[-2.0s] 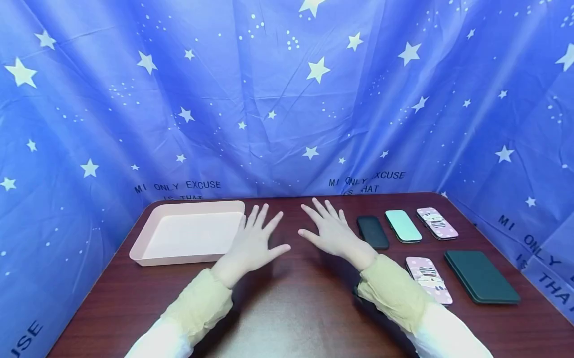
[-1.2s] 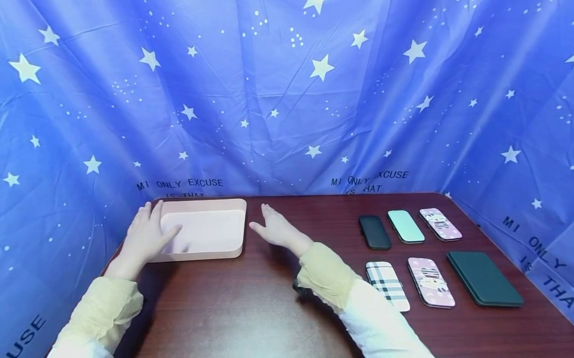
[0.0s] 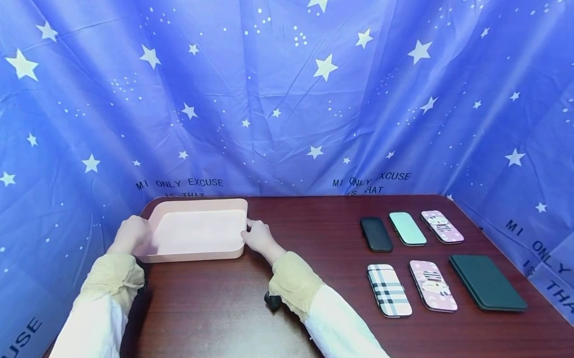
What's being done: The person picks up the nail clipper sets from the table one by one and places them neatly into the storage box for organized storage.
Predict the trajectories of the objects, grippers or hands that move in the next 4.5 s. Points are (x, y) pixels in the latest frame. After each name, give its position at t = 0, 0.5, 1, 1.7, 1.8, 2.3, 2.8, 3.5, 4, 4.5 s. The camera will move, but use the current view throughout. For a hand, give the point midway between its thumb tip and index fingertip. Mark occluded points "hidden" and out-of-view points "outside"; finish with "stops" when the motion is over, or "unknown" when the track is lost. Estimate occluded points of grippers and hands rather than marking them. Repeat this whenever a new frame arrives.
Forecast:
pink plastic storage tray: (194, 230) (200, 233) (210, 236) (228, 239) (231, 239) (245, 244) (261, 249) (284, 251) (294, 256) (295, 255)
left hand: (150, 230) (156, 239) (166, 250) (178, 242) (181, 244) (196, 249) (212, 250) (235, 254) (250, 249) unknown
right hand: (251, 225) (256, 236) (266, 237) (285, 236) (288, 236) (304, 240) (321, 245) (347, 258) (357, 253) (387, 268)

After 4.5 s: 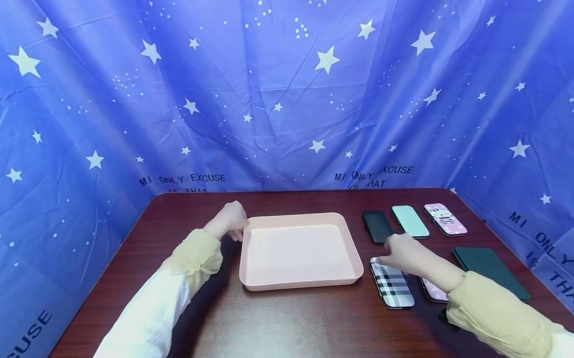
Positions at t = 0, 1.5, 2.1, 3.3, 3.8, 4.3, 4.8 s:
plaid nail clipper case: (391, 282) (387, 280) (393, 270) (319, 227) (295, 222) (279, 233) (269, 241)
right hand: (390, 261) (396, 270) (399, 261) (328, 216) (304, 214) (285, 223) (276, 233)

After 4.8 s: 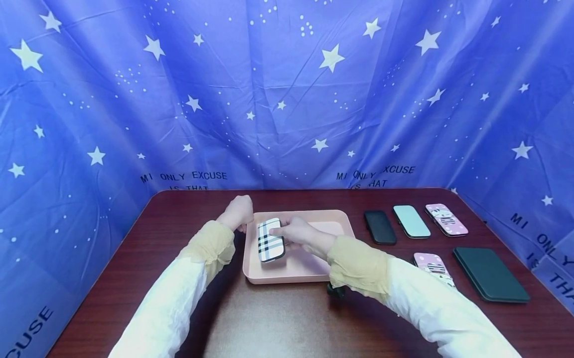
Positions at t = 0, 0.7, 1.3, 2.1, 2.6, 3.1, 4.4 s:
plaid nail clipper case: (271, 240) (261, 245) stops
right hand: (278, 232) (268, 239) (271, 241) (274, 248) (277, 246) (288, 219) (403, 230)

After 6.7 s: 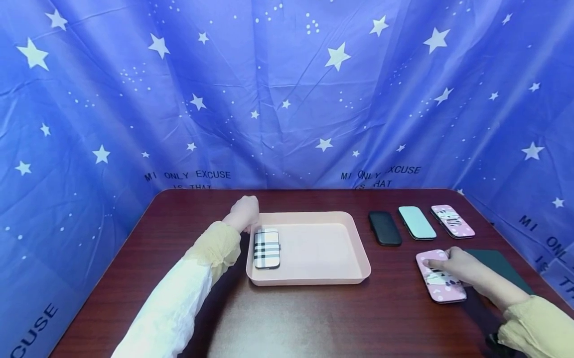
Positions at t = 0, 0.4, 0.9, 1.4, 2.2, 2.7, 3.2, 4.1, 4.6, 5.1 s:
pink cartoon nail clipper case: (440, 275) (441, 276) (435, 270) (423, 259) (397, 232) (369, 223) (339, 218) (307, 233) (295, 239) (297, 243)
right hand: (444, 264) (449, 263) (442, 258) (425, 247) (403, 217) (375, 209) (346, 207) (315, 224) (307, 230) (308, 233)

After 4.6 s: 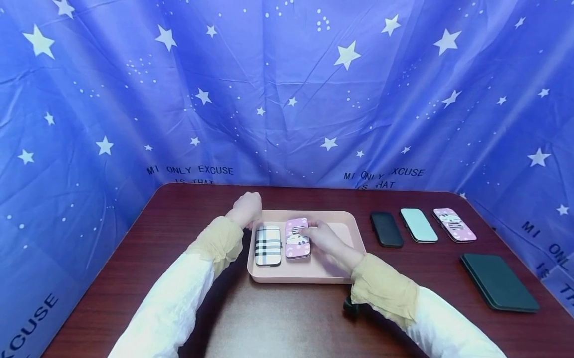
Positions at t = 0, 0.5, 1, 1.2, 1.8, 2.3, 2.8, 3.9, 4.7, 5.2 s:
right hand: (309, 229) (311, 232) (312, 234) (313, 234) (312, 237) (313, 241) (319, 231) (386, 191) (459, 207) (480, 220)

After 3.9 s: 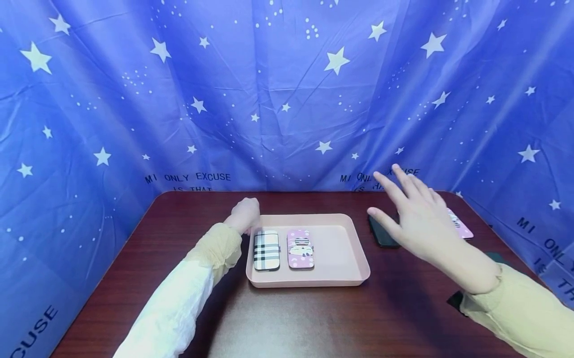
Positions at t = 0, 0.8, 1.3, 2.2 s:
right hand: (378, 191) (450, 205) (473, 216) (507, 243)

